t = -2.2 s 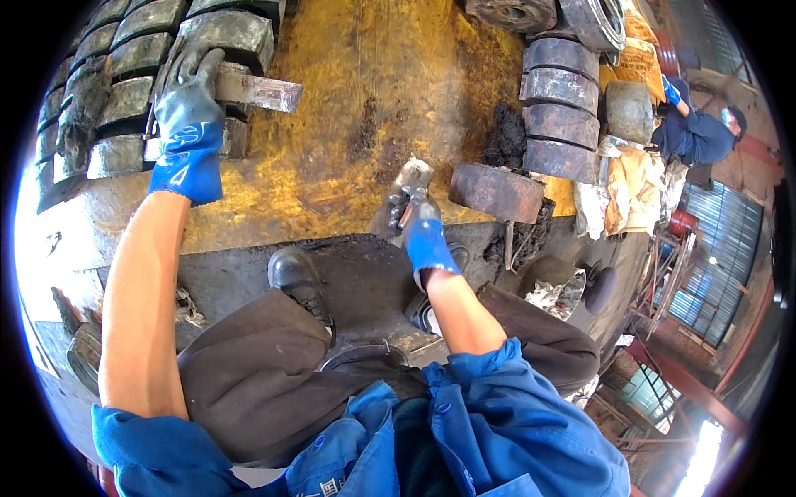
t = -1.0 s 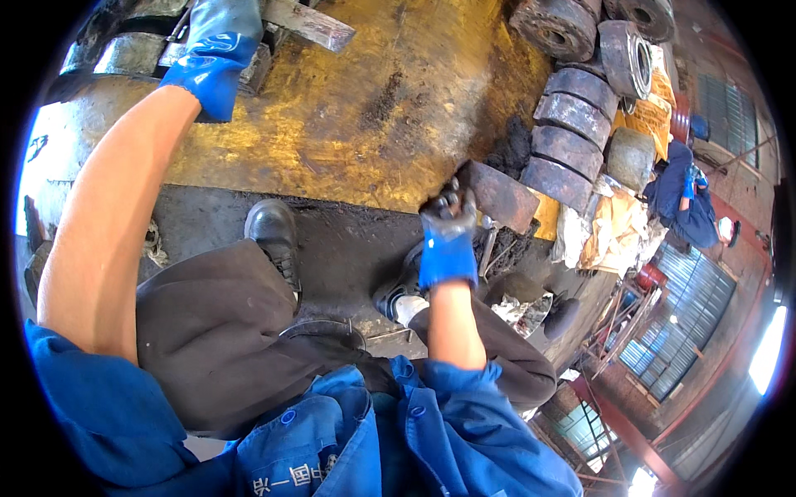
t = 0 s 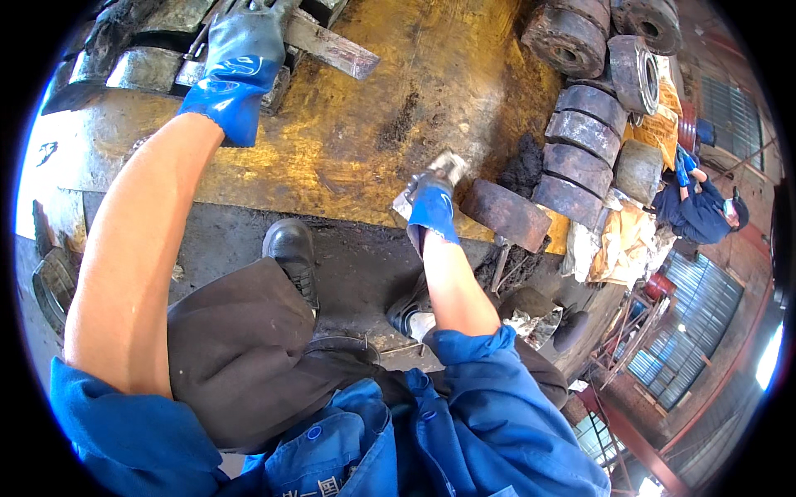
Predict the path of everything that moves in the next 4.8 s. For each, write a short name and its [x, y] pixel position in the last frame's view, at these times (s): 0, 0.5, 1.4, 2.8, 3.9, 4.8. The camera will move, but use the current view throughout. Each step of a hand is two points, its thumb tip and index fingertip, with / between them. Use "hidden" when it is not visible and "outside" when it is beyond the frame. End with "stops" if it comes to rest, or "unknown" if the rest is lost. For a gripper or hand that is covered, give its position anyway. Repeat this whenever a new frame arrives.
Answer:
rectangular metal trowel: [430, 185] [439, 136] [371, 136] [370, 170] [398, 206] [399, 215]
long flat metal scraper with a bolt-like rod: [313, 39] [303, 43] [317, 38] [297, 41] stops
left hand: [286, 17]/outside [275, 17]/outside [286, 18]/outside [260, 23]/outside stops
right hand: [432, 176]/[422, 180] [437, 128]/[432, 134] [346, 168]/[347, 156] [353, 187]/[359, 186] [397, 198]/[393, 200] [399, 207]/[393, 212]

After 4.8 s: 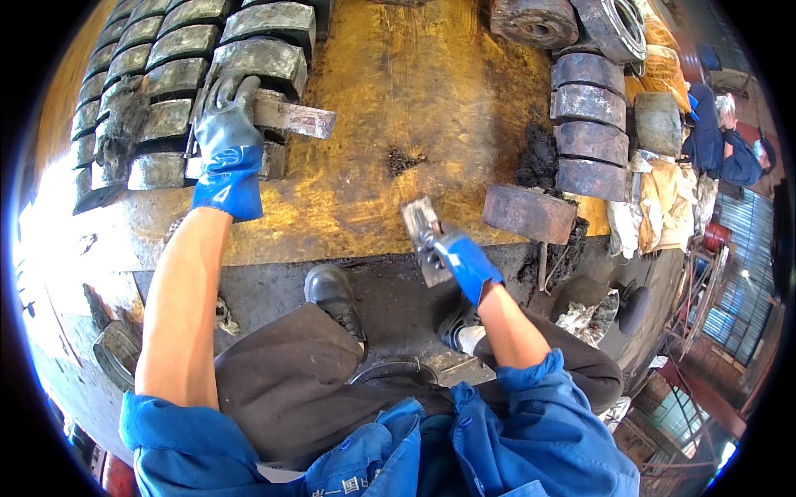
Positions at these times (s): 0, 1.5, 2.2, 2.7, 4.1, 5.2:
rectangular metal trowel: [427, 240] [558, 374] [670, 266] [439, 222] [388, 122] [571, 373]
long flat metal scraper with a bolt-like rod: [277, 114] [241, 108] [276, 102] [272, 114] [301, 108] [134, 148]
left hand: [241, 107]/[254, 80] [223, 97]/[234, 69] [248, 103]/[257, 72] [247, 108]/[258, 76] [261, 96]/[273, 61] [170, 125]/[172, 100]
right hand: [424, 232]/[421, 238] [571, 363]/[562, 364] [661, 274]/[654, 263] [413, 221]/[416, 214] [380, 111]/[381, 118] [572, 369]/[566, 375]

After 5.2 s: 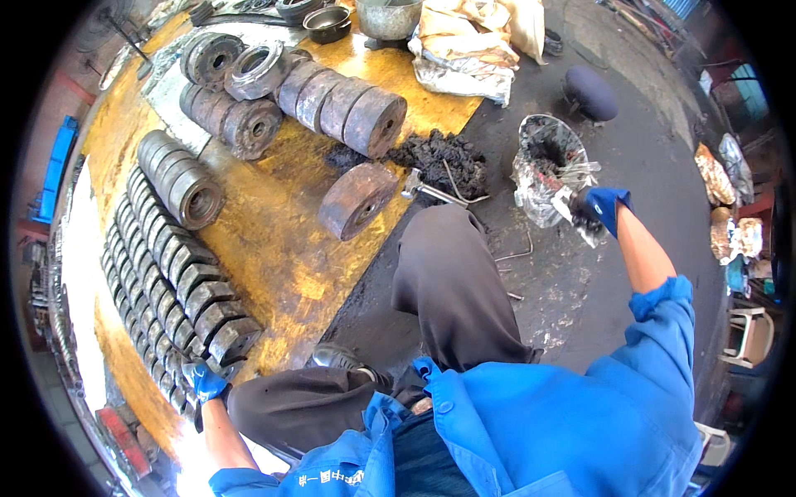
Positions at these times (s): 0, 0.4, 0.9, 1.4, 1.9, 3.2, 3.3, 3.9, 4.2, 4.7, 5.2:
rectangular metal trowel: [577, 214] [510, 255] [533, 274] hidden hidden hidden hidden hidden hidden hidden hidden
long flat metal scraper with a bolt-like rod: [193, 373] [140, 330] [219, 185] [280, 107] [428, 46] [324, 164] [332, 217] [360, 227] [347, 233] [351, 223] [334, 223]
rusty metal roller with bolt holes: [358, 200] [358, 200] [358, 200] [358, 200] [361, 200] [335, 226] [336, 224] [340, 218] stops
left hand: [197, 353]/[191, 345] [158, 314]/[160, 303] [247, 162]/[255, 145] [298, 81]/[326, 61] [360, 201]/[335, 164] [334, 259]/[297, 235] [336, 255]/[299, 231] [338, 242]/[309, 222] stops
right hand: [573, 211]/[575, 221] [520, 259]/[523, 261] [537, 132]/[530, 125] [354, 139]/[329, 161] [450, 71]/[428, 78] [366, 161]/[356, 160] [374, 221]/[363, 226] [413, 256]/[384, 243] [400, 281]/[395, 272] [388, 258]/[387, 255] [360, 242]/[358, 237]

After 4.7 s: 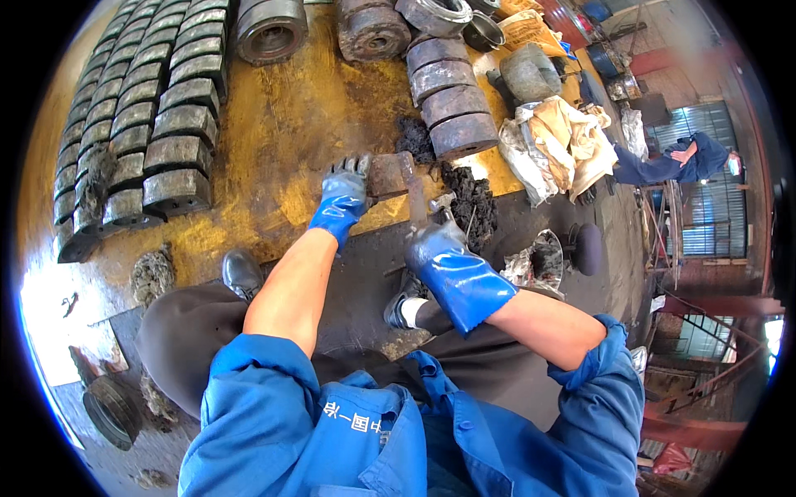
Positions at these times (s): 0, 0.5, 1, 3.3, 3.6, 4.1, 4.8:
long flat metal scraper with a bolt-like rod: [415, 196] [409, 184] [449, 169] [394, 177] [388, 177] [410, 183] [401, 179]
rusty metal roller with bolt holes: [387, 175] [386, 175] [377, 177] [359, 179] [354, 180] stops
left hand: [372, 198]/[366, 155] [370, 199]/[364, 155] [359, 204]/[351, 159] [349, 205]/[333, 152] stops
right hand: [421, 250]/[420, 246] [417, 219]/[416, 213] [465, 192]/[460, 178] [413, 197]/[406, 189] [409, 191]/[402, 179] [429, 201]/[423, 190] [426, 200]/[413, 182]

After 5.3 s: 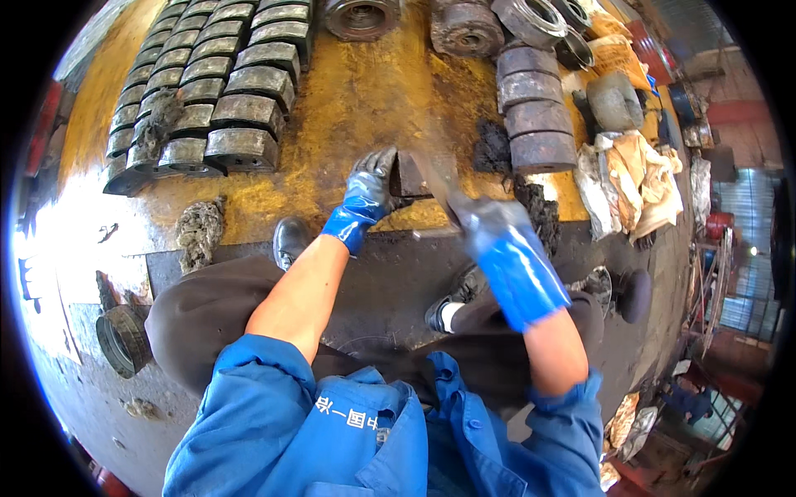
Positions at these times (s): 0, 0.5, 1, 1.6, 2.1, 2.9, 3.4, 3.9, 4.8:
long flat metal scraper with a bolt-like rod: [442, 193] [446, 191] [454, 189] [471, 203] [467, 204] [460, 219] [456, 193] [584, 181] [568, 182]
rusty metal roller with bolt holes: [424, 174] [420, 172] [424, 174] [414, 178] [405, 175] [407, 175] [397, 174] [393, 170] [314, 158]
left hand: [408, 200]/[393, 148] [405, 194]/[389, 147] [406, 198]/[392, 148] [397, 198]/[382, 149] [391, 200]/[376, 152] [399, 198]/[384, 154] [397, 189]/[385, 154] [395, 183]/[385, 147] [371, 176]/[371, 183]
right hand: [469, 225]/[458, 206] [472, 217]/[458, 198] [481, 215]/[472, 197] [491, 233]/[486, 208] [481, 231]/[478, 214] [469, 253]/[466, 239] [470, 212]/[463, 198] [584, 206]/[583, 196] [572, 217]/[573, 203]

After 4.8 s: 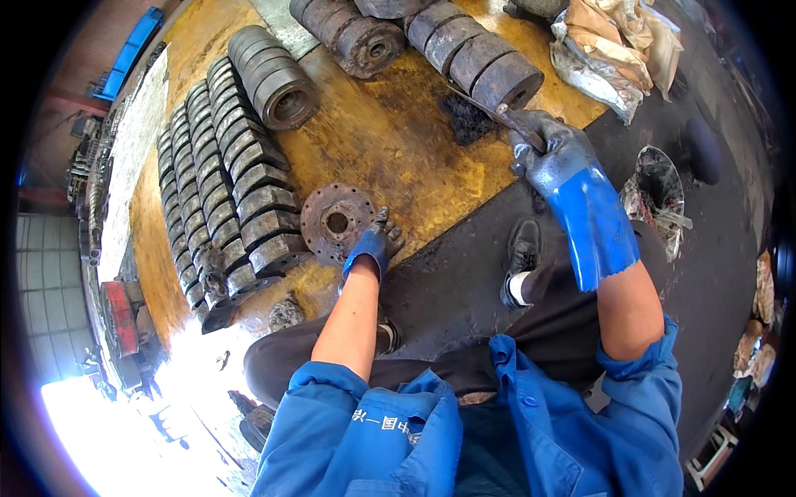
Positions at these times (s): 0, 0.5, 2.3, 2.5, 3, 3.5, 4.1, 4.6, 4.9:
long flat metal scraper with a bolt-like rod: [485, 111] [491, 83] [383, 259] [384, 255] [344, 240] [365, 248] [387, 251] [318, 246] [351, 254]
rusty metal roller with bolt holes: [340, 224] [346, 232] [276, 277] stops
left hand: [379, 213]/[389, 216] [320, 187]/[331, 186] [208, 260]/[206, 233] [210, 261]/[209, 233] [211, 259]/[210, 231] [211, 267]/[210, 240] [208, 271]/[205, 245] stops
right hand: [514, 138]/[511, 123] [504, 99]/[512, 85] [417, 272]/[398, 263] [405, 271]/[406, 260] [357, 241]/[382, 238] [377, 253]/[390, 247] [417, 256]/[404, 247] [320, 246]/[345, 242] [357, 259]/[385, 259]

